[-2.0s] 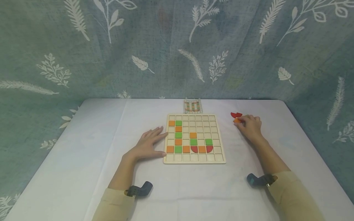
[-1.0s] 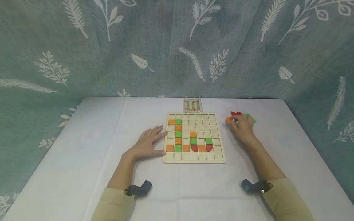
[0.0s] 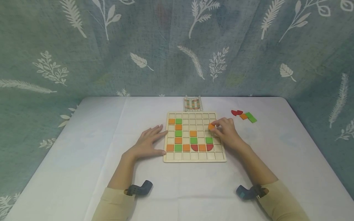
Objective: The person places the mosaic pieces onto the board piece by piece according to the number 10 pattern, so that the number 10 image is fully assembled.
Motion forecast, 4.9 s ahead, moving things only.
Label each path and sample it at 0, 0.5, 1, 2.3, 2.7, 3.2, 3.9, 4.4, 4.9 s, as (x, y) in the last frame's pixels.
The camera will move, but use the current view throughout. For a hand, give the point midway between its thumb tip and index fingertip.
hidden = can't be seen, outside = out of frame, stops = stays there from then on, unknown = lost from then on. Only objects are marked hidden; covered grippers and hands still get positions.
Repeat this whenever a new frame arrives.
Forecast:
orange square tile: (212, 127) (209, 132) stops
green square tile: (253, 120) (253, 120) (253, 120) hidden (253, 120) (252, 120) (250, 124) (243, 124) (227, 121)
right hand: (204, 128) (201, 132) (201, 133) (234, 122) (245, 120) (248, 121) (246, 124) (238, 124) (222, 121)

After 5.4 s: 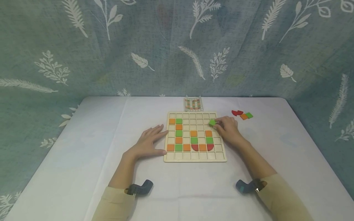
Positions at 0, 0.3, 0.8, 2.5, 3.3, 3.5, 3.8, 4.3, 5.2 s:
green square tile: (212, 123) (204, 125) (196, 127) stops
red quarter-circle tile: (235, 113) (235, 113) (235, 113) (235, 113) (235, 113) (235, 113) (234, 113) (231, 116) (224, 118)
right hand: (208, 123) (199, 125) (191, 127) (195, 124) (221, 114) (226, 113) (229, 113) (225, 118) (220, 118)

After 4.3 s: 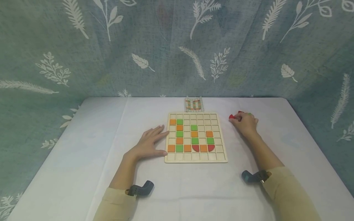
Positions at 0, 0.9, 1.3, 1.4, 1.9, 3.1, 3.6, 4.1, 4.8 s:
red quarter-circle tile: (232, 117) (225, 118) (219, 116) (217, 116) (204, 117) (194, 122) stops
right hand: (226, 119) (220, 118) (215, 117) (213, 117) (200, 117) (189, 121) (206, 117) (227, 115) (237, 119)

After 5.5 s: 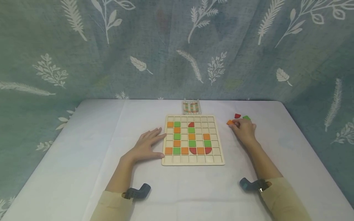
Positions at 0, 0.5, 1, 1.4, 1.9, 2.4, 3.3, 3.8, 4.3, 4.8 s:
orange square tile: (230, 123) (221, 121) (208, 122) (201, 124) (198, 124) stops
red quarter-circle tile: (237, 116) (237, 116) (237, 116) (237, 116) (237, 116) (237, 116) (237, 116) (238, 115) (231, 115) (226, 115)
right hand: (225, 123) (214, 121) (201, 122) (194, 124) (191, 123) (195, 121) (223, 114) (231, 115) (226, 115) (218, 115)

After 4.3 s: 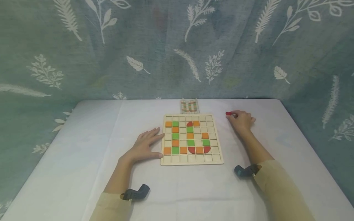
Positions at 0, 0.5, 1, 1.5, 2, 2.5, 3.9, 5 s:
red quarter-circle tile: (229, 114) (224, 114) (217, 116) (206, 120) (203, 123) stops
right hand: (224, 114) (217, 113) (208, 117) (197, 121) (194, 123) (196, 123) (203, 121) (233, 117)

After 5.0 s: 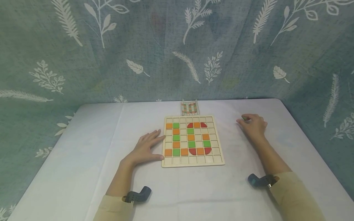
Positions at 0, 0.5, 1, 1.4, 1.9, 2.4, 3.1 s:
green square tile: (245, 117) (245, 117) (243, 118) (237, 119) (230, 121) (221, 124) hidden
right hand: (233, 118) (241, 117) (238, 119) (233, 120) (225, 121) (215, 124) unknown

